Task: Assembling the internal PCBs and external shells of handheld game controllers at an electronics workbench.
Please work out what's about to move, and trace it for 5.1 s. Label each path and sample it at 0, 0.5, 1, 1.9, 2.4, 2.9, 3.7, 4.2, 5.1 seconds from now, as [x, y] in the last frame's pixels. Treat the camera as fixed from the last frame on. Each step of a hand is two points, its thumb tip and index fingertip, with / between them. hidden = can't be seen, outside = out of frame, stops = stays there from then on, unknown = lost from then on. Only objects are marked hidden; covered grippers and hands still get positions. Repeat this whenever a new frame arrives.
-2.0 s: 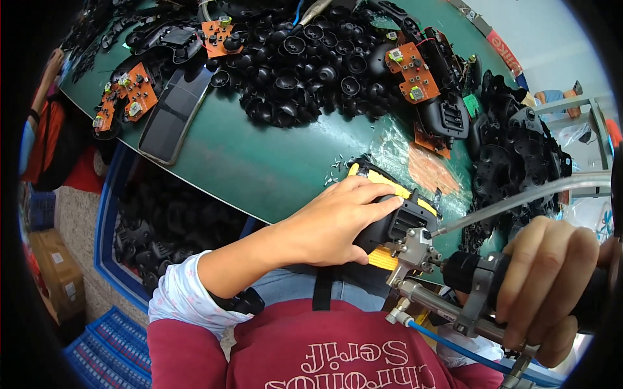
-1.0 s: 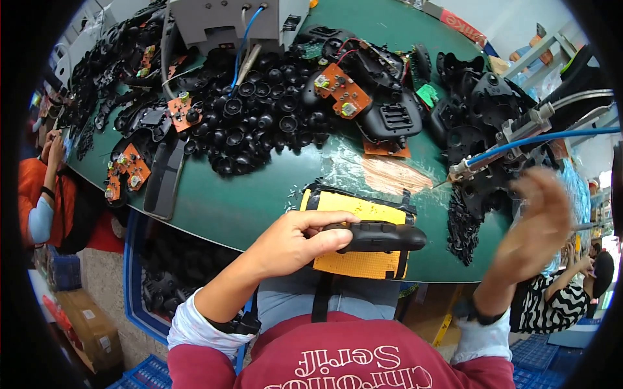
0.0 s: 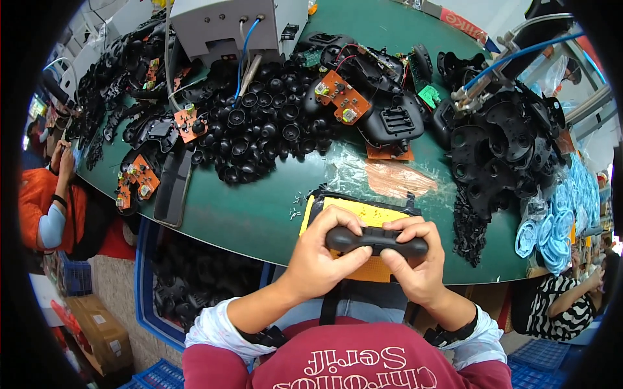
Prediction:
orange circuit board with joysticks: [342, 97] [342, 97] [342, 97] [308, 200] [357, 242] [366, 224] [378, 266] [360, 247] [361, 242]
black controller back shell: [375, 70] [375, 70] [375, 70] [342, 190] [353, 276] [367, 265] [383, 279] [379, 263] [378, 265]
left hand: [366, 251]/[355, 232] [253, 322]/[265, 295] [296, 302]/[310, 274] [320, 218]/[317, 183] [365, 264]/[374, 232] [378, 242]/[380, 219] [378, 279]/[381, 260] [378, 249]/[377, 244] [374, 248]/[372, 234]
right hand: [380, 259]/[401, 238] [353, 238]/[353, 197] [380, 72]/[374, 67] [402, 256]/[391, 233] [397, 256]/[399, 246] [395, 260]/[398, 239] [398, 261]/[405, 252] [460, 216]/[463, 216] [417, 248]/[416, 242]

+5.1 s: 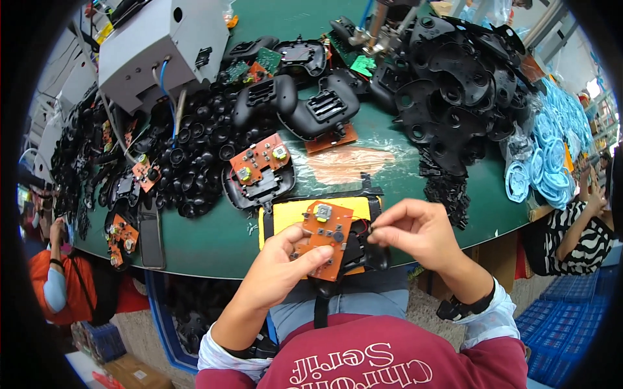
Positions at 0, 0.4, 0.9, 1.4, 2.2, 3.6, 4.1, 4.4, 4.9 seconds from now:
orange circuit board with joysticks: [324, 239] [331, 235] [308, 231] [310, 248] [332, 233] [342, 229] [310, 226] [309, 222] [327, 220]
black controller back shell: [355, 255] [344, 258] [346, 248] [349, 244] [347, 251] [345, 259] [339, 250] [334, 251] [340, 252]
black shell with wired orange circuit board: [259, 172] [259, 172] [259, 172] [259, 172] [259, 172] [259, 172] [259, 172] [257, 173] [262, 151]
small black plastic piece: [370, 231] [355, 243] [398, 202] [376, 202] [355, 242] [356, 249] hidden hidden hidden
left hand: [329, 245]/[330, 229] [335, 245]/[336, 223] [314, 239]/[316, 218] [312, 259]/[318, 240] [338, 243]/[336, 223] [341, 246]/[339, 222] [264, 217]/[267, 208] [243, 217]/[241, 203] [239, 195]/[236, 189]
right hand: [379, 231]/[377, 225] [360, 246]/[361, 239] [400, 210]/[397, 193] [386, 209]/[382, 198] [361, 247]/[361, 236] [359, 254]/[363, 235] [372, 234]/[363, 222] [339, 239]/[332, 206] [353, 238]/[341, 208]

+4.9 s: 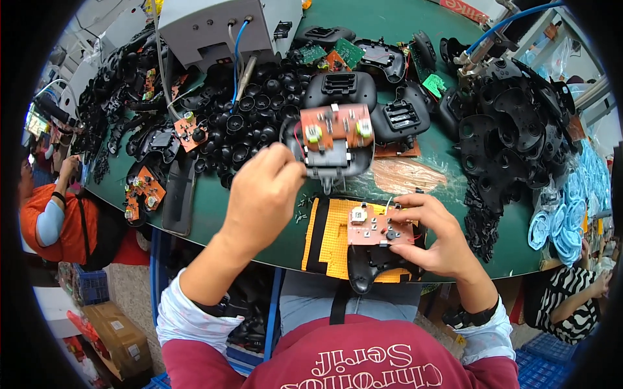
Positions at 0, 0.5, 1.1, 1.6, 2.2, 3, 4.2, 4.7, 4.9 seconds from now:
orange circuit board with joysticks: [381, 226] [395, 206] [396, 215] [380, 230] stops
black controller back shell: [382, 259] [383, 244] [377, 237] [380, 239] [379, 241] [377, 242] [380, 241] [377, 235] [375, 237]
left hand: [298, 180]/[299, 174] [365, 249]/[371, 203] [366, 263]/[354, 244] [360, 279]/[361, 248] [355, 271]/[363, 252] [347, 269]/[368, 251] [340, 249]/[345, 239] [359, 270]/[366, 240] [324, 249]/[323, 230]
right hand: [397, 248]/[396, 217] [403, 237]/[412, 205] [409, 238]/[419, 209] [398, 255]/[394, 230] [404, 242]/[392, 230] [409, 264]/[409, 250] [401, 258]/[403, 247] [393, 246]/[391, 235] [390, 224]/[384, 208]

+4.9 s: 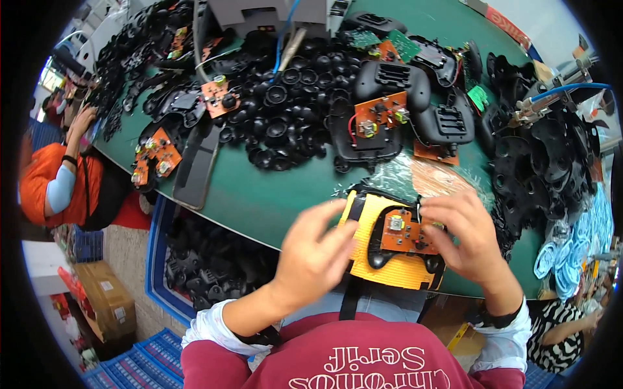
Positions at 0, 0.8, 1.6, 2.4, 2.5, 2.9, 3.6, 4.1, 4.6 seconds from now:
black thumbstick cap: hidden hidden [377, 216] [393, 226] stops
black thumbstick cap: hidden [464, 213] [439, 228] stops
left hand: [350, 245]/[354, 225] [272, 161]/[272, 156] [373, 226]/[378, 207] [387, 241]/[396, 220] [386, 241]/[396, 219] [383, 241]/[397, 217] [383, 241]/[395, 219] [377, 266]/[401, 199] [390, 249]/[398, 185]
right hand: [422, 229]/[421, 212] [466, 222]/[463, 202] [441, 238]/[444, 229] [437, 244]/[439, 232] [438, 243]/[441, 230] [437, 243]/[441, 232] [436, 244]/[442, 231] [476, 225]/[485, 220] [542, 258]/[535, 222]

